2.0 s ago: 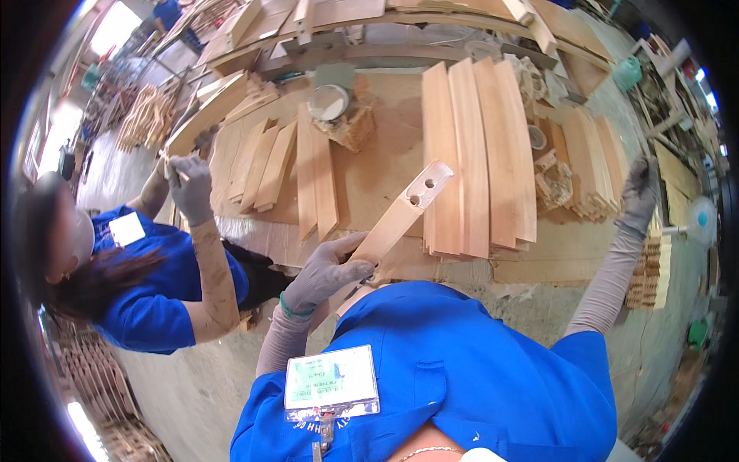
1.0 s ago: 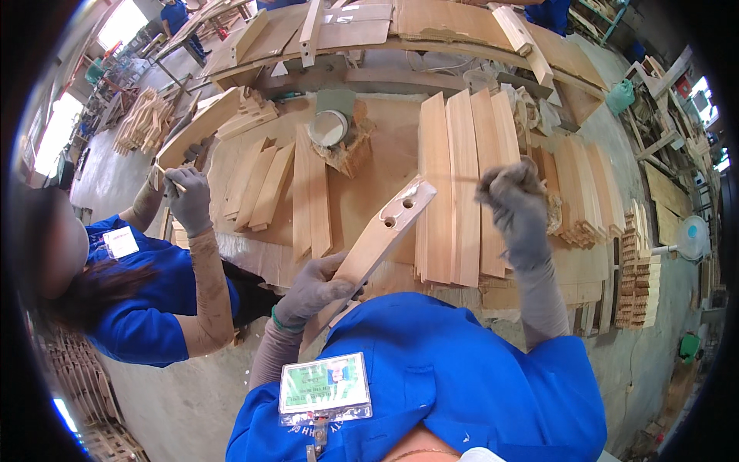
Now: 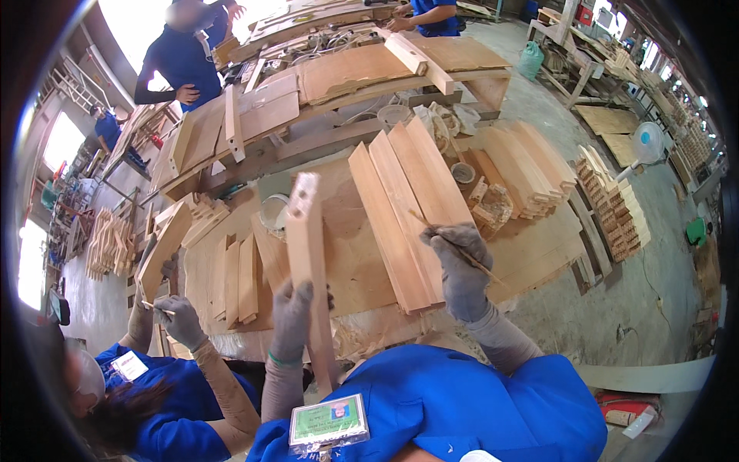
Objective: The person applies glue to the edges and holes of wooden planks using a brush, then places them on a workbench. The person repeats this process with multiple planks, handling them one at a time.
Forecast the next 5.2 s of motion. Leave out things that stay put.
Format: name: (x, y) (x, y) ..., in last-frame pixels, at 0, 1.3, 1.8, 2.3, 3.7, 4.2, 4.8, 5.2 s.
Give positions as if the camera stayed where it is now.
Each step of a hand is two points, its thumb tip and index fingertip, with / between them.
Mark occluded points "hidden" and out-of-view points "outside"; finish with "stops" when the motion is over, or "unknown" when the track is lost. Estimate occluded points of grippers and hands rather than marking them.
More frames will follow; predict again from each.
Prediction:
thin wooden glue brush: (456, 248) hidden hidden (548, 196) (300, 196) (310, 206) (316, 201) (303, 208)
long curved wooden plank with holes: (308, 271) (477, 61) stops
short wooden plank with holes: hidden hidden (546, 154) (501, 156) (315, 321) (295, 312) (286, 300) (285, 290)
left hand: (309, 283)/(322, 278) (431, 201)/(417, 195) (466, 184)/(455, 181) (523, 187)/(484, 168) (318, 328)/(324, 318) (297, 321)/(305, 313) (288, 305)/(292, 297) (294, 310)/(289, 292)
right hand: (435, 243)/(438, 234) (476, 74)/(482, 73) (546, 175)/(555, 154) (531, 209)/(531, 175) (289, 203)/(291, 202) (301, 204)/(302, 205) (312, 196)/(308, 198) (301, 196)/(301, 201)

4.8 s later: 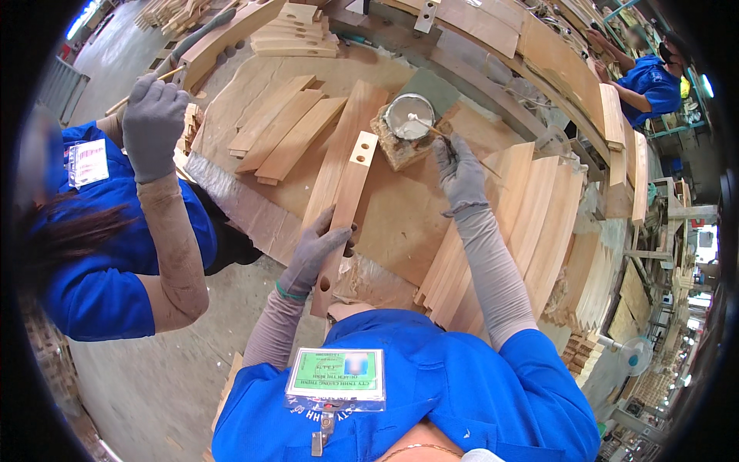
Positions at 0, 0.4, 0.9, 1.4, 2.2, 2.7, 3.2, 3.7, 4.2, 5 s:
thin wooden glue brush: (456, 147) (473, 164) (499, 206) (502, 266) (565, 222) (563, 202) (523, 243) (532, 264) (613, 315) (610, 329)
short wooden plank with holes: (344, 216) (361, 216) (385, 241) (391, 258) (397, 264) (391, 256) (392, 262) (408, 276) (454, 309) (563, 318)
left hand: (346, 229)/(348, 214) (359, 252)/(358, 216) (368, 288)/(374, 239) (377, 306)/(377, 252) (383, 314)/(377, 253) (371, 302)/(372, 243) (376, 314)/(387, 253) (385, 332)/(394, 261) (427, 360)/(434, 290) (556, 353)/(548, 316)
right hand: (458, 138)/(452, 136) (484, 153)/(478, 156) (500, 207)/(508, 204) (506, 264)/(514, 261) (525, 224)/(527, 230) (523, 214)/(528, 214) (520, 238)/(530, 240) (538, 257)/(550, 260) (582, 320)/(596, 318) (606, 324)/(611, 325)

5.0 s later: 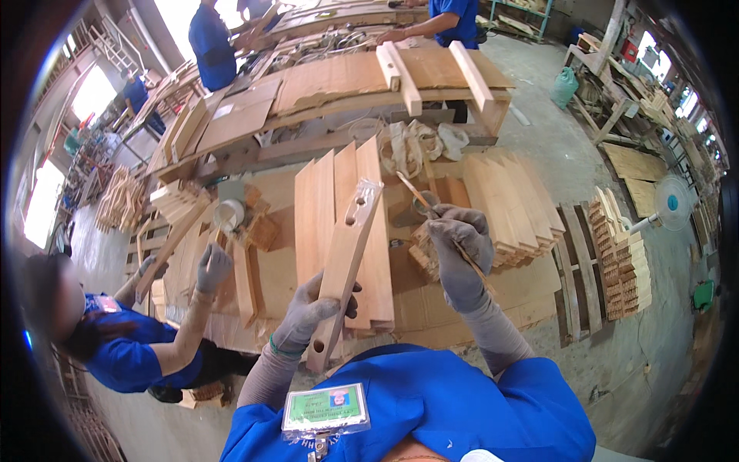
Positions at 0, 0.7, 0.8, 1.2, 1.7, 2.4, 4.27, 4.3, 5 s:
thin wooden glue brush: (445, 229) (464, 88) (455, 75) (457, 129) (450, 247) (429, 298) (264, 210) (264, 212) (250, 215)
short wooden plank with holes: (343, 266) (455, 82) (451, 72) (461, 64) (452, 71) (452, 71) hidden hidden hidden
long curved wooden plank with holes: (323, 225) (323, 225) (323, 225) (323, 225) (324, 246) (291, 261) (223, 327) (223, 326) (215, 310)
left hand: (341, 300)/(353, 274) (350, 199)/(346, 183) (327, 212)/(322, 197) (304, 246)/(292, 238) (330, 319)/(297, 274) (299, 339)/(275, 296) (229, 345)/(241, 343) (229, 345)/(241, 343) (222, 329)/(227, 317)
right hand: (434, 229)/(435, 225) (460, 94)/(464, 81) (456, 79)/(458, 71) (465, 67)/(469, 60) (439, 246)/(432, 225) (416, 291)/(413, 270) (255, 211)/(258, 213) (255, 212)/(258, 215) (249, 208)/(248, 210)

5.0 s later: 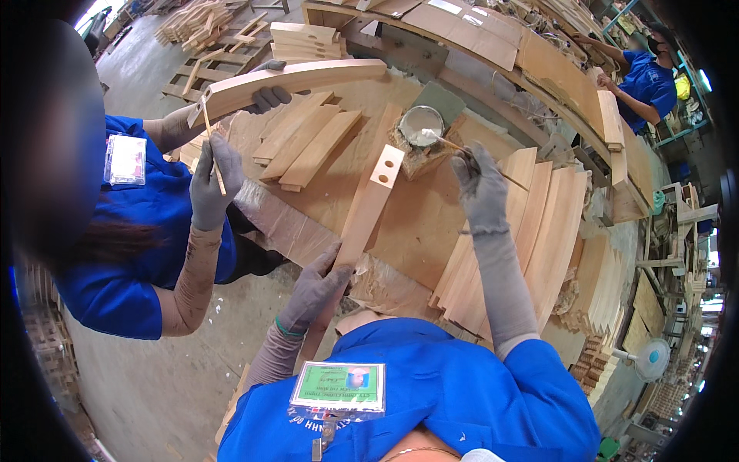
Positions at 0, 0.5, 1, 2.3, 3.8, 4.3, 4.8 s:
thin wooden glue brush: (473, 158) (505, 206) (504, 235) (544, 196) (607, 317) (583, 356) (609, 298)
long curved wooden plank with holes: (353, 240) (384, 254) (386, 273) (380, 285) (510, 321) (637, 308) (653, 254)
left hand: (348, 269)/(347, 246) (367, 296)/(368, 259) (368, 314)/(369, 273) (363, 322)/(365, 281) (478, 364)/(480, 320) (645, 283)/(645, 257) (552, 266)/(558, 224)
right hand: (480, 150)/(475, 150) (510, 199)/(509, 202) (504, 238)/(513, 232) (499, 212)/(505, 217) (603, 310)/(610, 312) (575, 360)/(600, 329) (618, 274)/(625, 266)

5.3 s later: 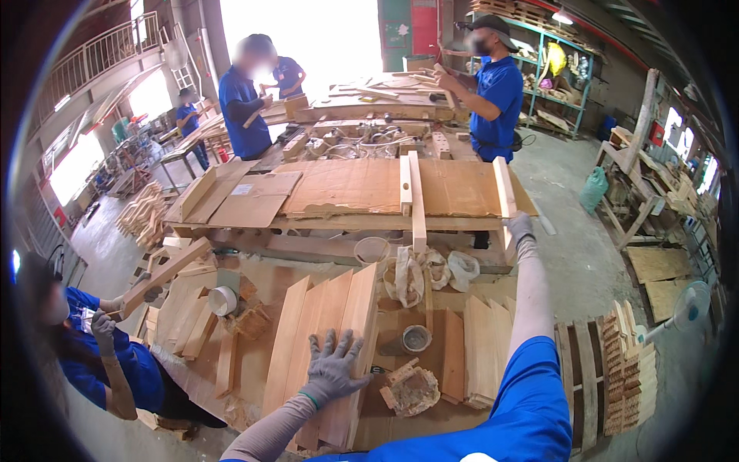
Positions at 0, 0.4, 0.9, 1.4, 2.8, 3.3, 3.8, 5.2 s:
thin wooden glue brush: hidden hidden hidden (538, 357) (241, 361) (241, 298) (251, 301) (217, 336)
short wooden plank with holes: hidden hidden (534, 334) (530, 321) (238, 371) (197, 396) (198, 396) (198, 379)
left hand: (371, 376)/(358, 337) (358, 379)/(348, 340) (351, 369)/(344, 332) (352, 366)/(345, 330) (220, 360)/(243, 357) (190, 398)/(212, 404) (194, 400)/(212, 405) (192, 391)/(200, 374)
right hand: (500, 220)/(509, 218) (533, 260)/(544, 258) (543, 370)/(563, 358) (535, 357)/(553, 345) (243, 371)/(243, 343) (232, 299)/(236, 297) (241, 300)/(243, 301) (216, 330)/(216, 334)

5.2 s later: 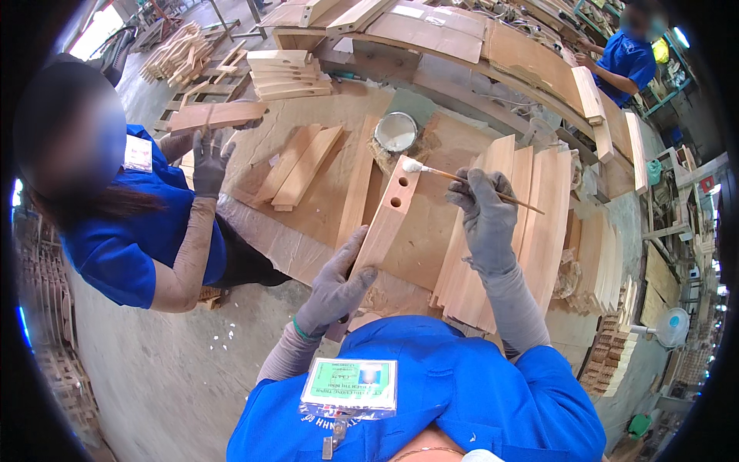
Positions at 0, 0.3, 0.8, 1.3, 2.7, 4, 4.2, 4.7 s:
thin wooden glue brush: (476, 185) (488, 209) (497, 266) (541, 212) (578, 279) (596, 293) (620, 255) (633, 145)
short wooden plank with holes: (375, 245) (385, 256) (389, 271) (395, 280) (470, 284) (616, 257) (621, 235) (633, 139)
left hand: (374, 270)/(364, 235) (381, 291)/(369, 247) (384, 299)/(374, 257) (391, 308)/(379, 262) (460, 325)/(454, 274) (619, 247)/(612, 228) (589, 222)/(588, 189) (555, 219)/(552, 180)
right hand: (478, 176)/(475, 180) (486, 211)/(494, 204) (495, 266)/(502, 259) (499, 225)/(509, 235) (578, 270)/(583, 276) (599, 284)/(617, 262) (613, 256)/(624, 237) (630, 147)/(633, 139)

